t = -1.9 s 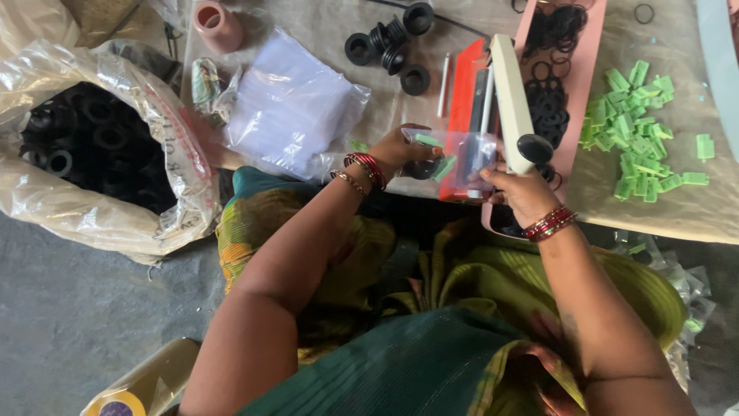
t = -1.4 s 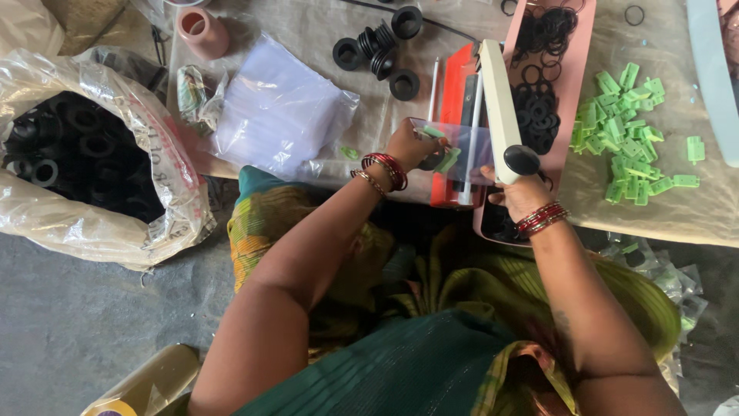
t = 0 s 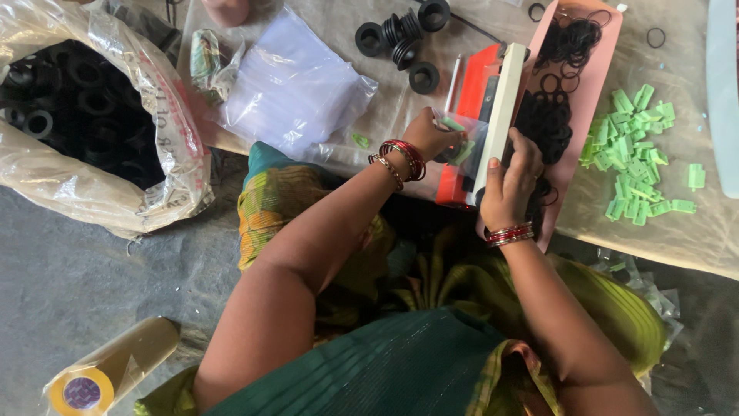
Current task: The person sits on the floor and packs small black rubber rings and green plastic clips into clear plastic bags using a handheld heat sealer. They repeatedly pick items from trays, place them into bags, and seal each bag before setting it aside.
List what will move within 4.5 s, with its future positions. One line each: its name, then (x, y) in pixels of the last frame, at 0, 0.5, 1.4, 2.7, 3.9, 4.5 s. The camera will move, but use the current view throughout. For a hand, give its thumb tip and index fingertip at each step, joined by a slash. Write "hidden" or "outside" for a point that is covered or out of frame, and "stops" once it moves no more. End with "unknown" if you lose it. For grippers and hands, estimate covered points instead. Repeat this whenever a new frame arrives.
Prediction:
clear plastic bag of parts: (462, 141) (460, 140) (461, 142) (489, 182) hidden hidden
orange heat sealer with cream lever: (485, 125) (482, 125) (488, 128) (503, 137) stops
left hand: (464, 135)/(441, 121) (456, 125)/(433, 120) (458, 127)/(436, 118) (477, 172)/(478, 157) (446, 140)/(445, 137) (369, 51)/(357, 40)
right hand: (492, 161)/(512, 133) (491, 160)/(509, 132) (494, 158)/(512, 129) (527, 193)/(531, 168) (536, 236)/(541, 234) (402, 221)/(400, 208)

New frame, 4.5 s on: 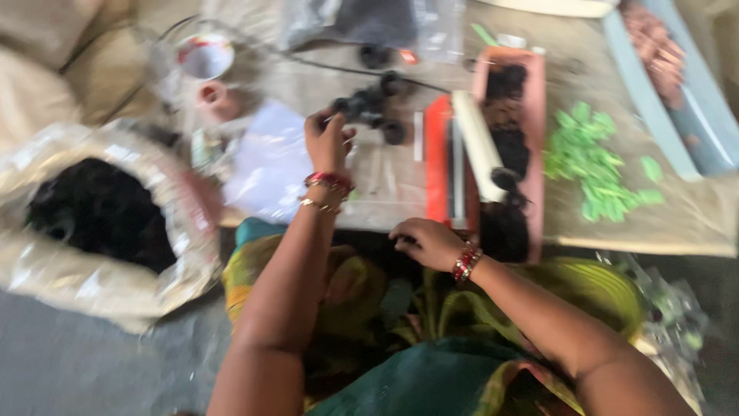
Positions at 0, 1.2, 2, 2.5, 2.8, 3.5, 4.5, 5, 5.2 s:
small clear plastic bag: hidden (430, 180) (405, 185) (412, 169) (413, 168) (428, 174) (385, 168) (416, 175) (418, 178)
black rubber grommet: (393, 133) (393, 133) (393, 133) (393, 133) (393, 133) (393, 133) (413, 118) (418, 180) (420, 183)
left hand: (340, 115)/(330, 109) (400, 204)/(402, 184) (402, 176)/(386, 165) (413, 178)/(410, 152) (420, 175)/(407, 153) (424, 184)/(420, 169) (375, 142)/(378, 145) (416, 159)/(415, 158) (417, 159)/(418, 161)
right hand: (399, 249)/(395, 239) (436, 184)/(434, 183) (407, 199)/(413, 176) (409, 194)/(423, 166) (415, 186)/(425, 165) (422, 186)/(426, 165) (413, 131)/(420, 124) (432, 191)/(431, 182) (430, 191)/(426, 184)

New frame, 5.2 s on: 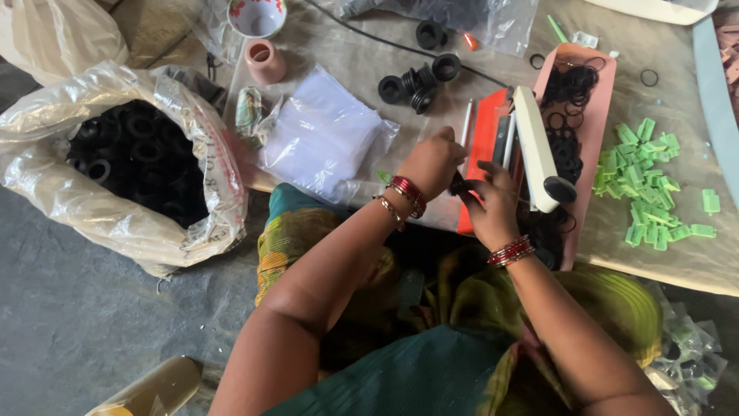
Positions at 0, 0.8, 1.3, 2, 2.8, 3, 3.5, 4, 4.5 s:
small clear plastic bag: (456, 179) (462, 165) (457, 170) (454, 176) (464, 174) (466, 174) stops
black rubber grommet: (458, 185) (463, 166) hidden hidden hidden hidden hidden hidden hidden
bunch of thin black rubber rings: hidden hidden hidden hidden hidden (541, 231) (549, 210) hidden hidden
left hand: (459, 159)/(460, 161) (452, 158)/(463, 140) (452, 159)/(463, 133) (442, 171)/(457, 162) (450, 168)/(466, 159) stops
right hand: (465, 194)/(463, 186) (465, 181)/(474, 156) (467, 186)/(476, 150) (477, 203)/(480, 193) (521, 238)/(522, 237) (531, 237)/(534, 234) (546, 209)/(545, 204) (526, 186)/(532, 189) (524, 189)/(531, 186)

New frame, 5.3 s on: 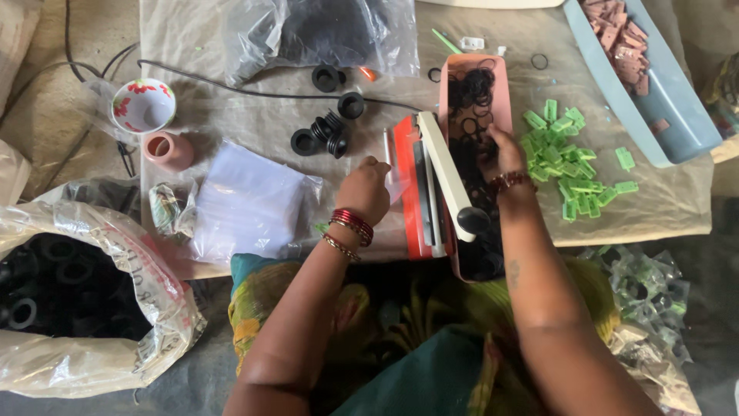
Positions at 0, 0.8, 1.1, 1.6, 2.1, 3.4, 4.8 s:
small clear plastic bag: (395, 185) (393, 186) (395, 184) (396, 186) (393, 196) (394, 207) (383, 191)
black rubber grommet: hidden hidden hidden hidden hidden (383, 208) (371, 195)
bunch of thin black rubber rings: (488, 141) (482, 107) (478, 109) (493, 107) (584, 190) hidden hidden
left hand: (375, 187)/(390, 171) (376, 185)/(385, 179) (378, 185)/(385, 178) (380, 187)/(388, 179) (375, 193)/(394, 177) (377, 207)/(393, 185) (368, 191)/(377, 173)
right hand: (494, 125)/(491, 131) (481, 106)/(482, 109) (468, 110)/(471, 107) (482, 102)/(485, 101) (602, 161)/(598, 186) (524, 214)/(513, 201) (561, 209)/(567, 205)

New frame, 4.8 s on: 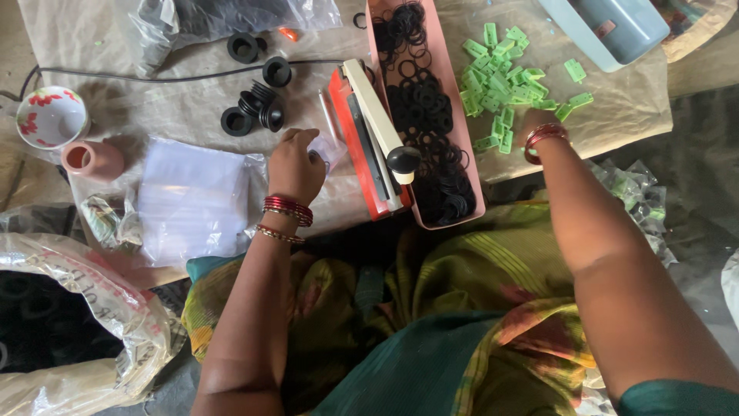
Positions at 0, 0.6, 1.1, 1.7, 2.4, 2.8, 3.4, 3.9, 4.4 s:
black rubber grommet: (314, 157) (315, 156) (315, 154) (315, 153) (314, 150) (314, 149) (314, 152) (316, 151) (329, 150)
left hand: (310, 154)/(315, 133) (312, 153)/(318, 132) (314, 148)/(319, 128) (313, 147)/(318, 126) (312, 145)/(319, 126) (311, 145)/(318, 126) (312, 148)/(319, 129) (315, 147)/(321, 130) (325, 148)/(332, 124)
right hand: (524, 135)/(530, 131) (502, 141)/(515, 127) (511, 126)/(515, 122) (510, 123)/(514, 122) (509, 125)/(512, 124) (508, 126)/(512, 126) (506, 129)/(511, 128) (529, 112)/(532, 112) (545, 29)/(573, 2)

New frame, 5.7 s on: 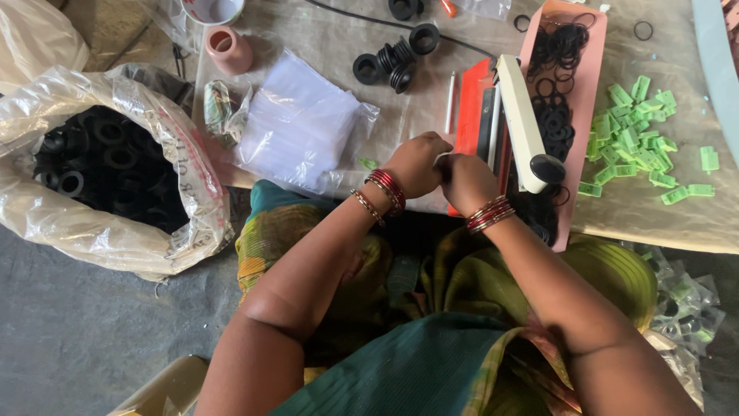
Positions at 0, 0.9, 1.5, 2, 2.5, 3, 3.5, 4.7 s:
small clear plastic bag: (445, 161) (442, 173) (440, 173) (425, 171) (442, 142) (442, 143) (445, 145) (436, 148)
black rubber grommet: hidden hidden hidden (421, 175) (409, 142) stops
bunch of green plastic clips: hidden hidden hidden (425, 158) (436, 139) (434, 143) (438, 143) (429, 140)
left hand: (437, 168)/(450, 147) (435, 170)/(449, 145) (434, 165)/(447, 149) (426, 125)/(417, 114) (426, 154)/(435, 128) (425, 148)/(434, 132) (428, 150)/(437, 136) (430, 156)/(433, 140)
right hand: (445, 172)/(438, 169) (425, 191)/(430, 164) (421, 193)/(427, 169) (428, 177)/(434, 166) (457, 168)/(469, 158) (453, 170)/(503, 132) (446, 169)/(486, 131) (450, 180)/(472, 135)

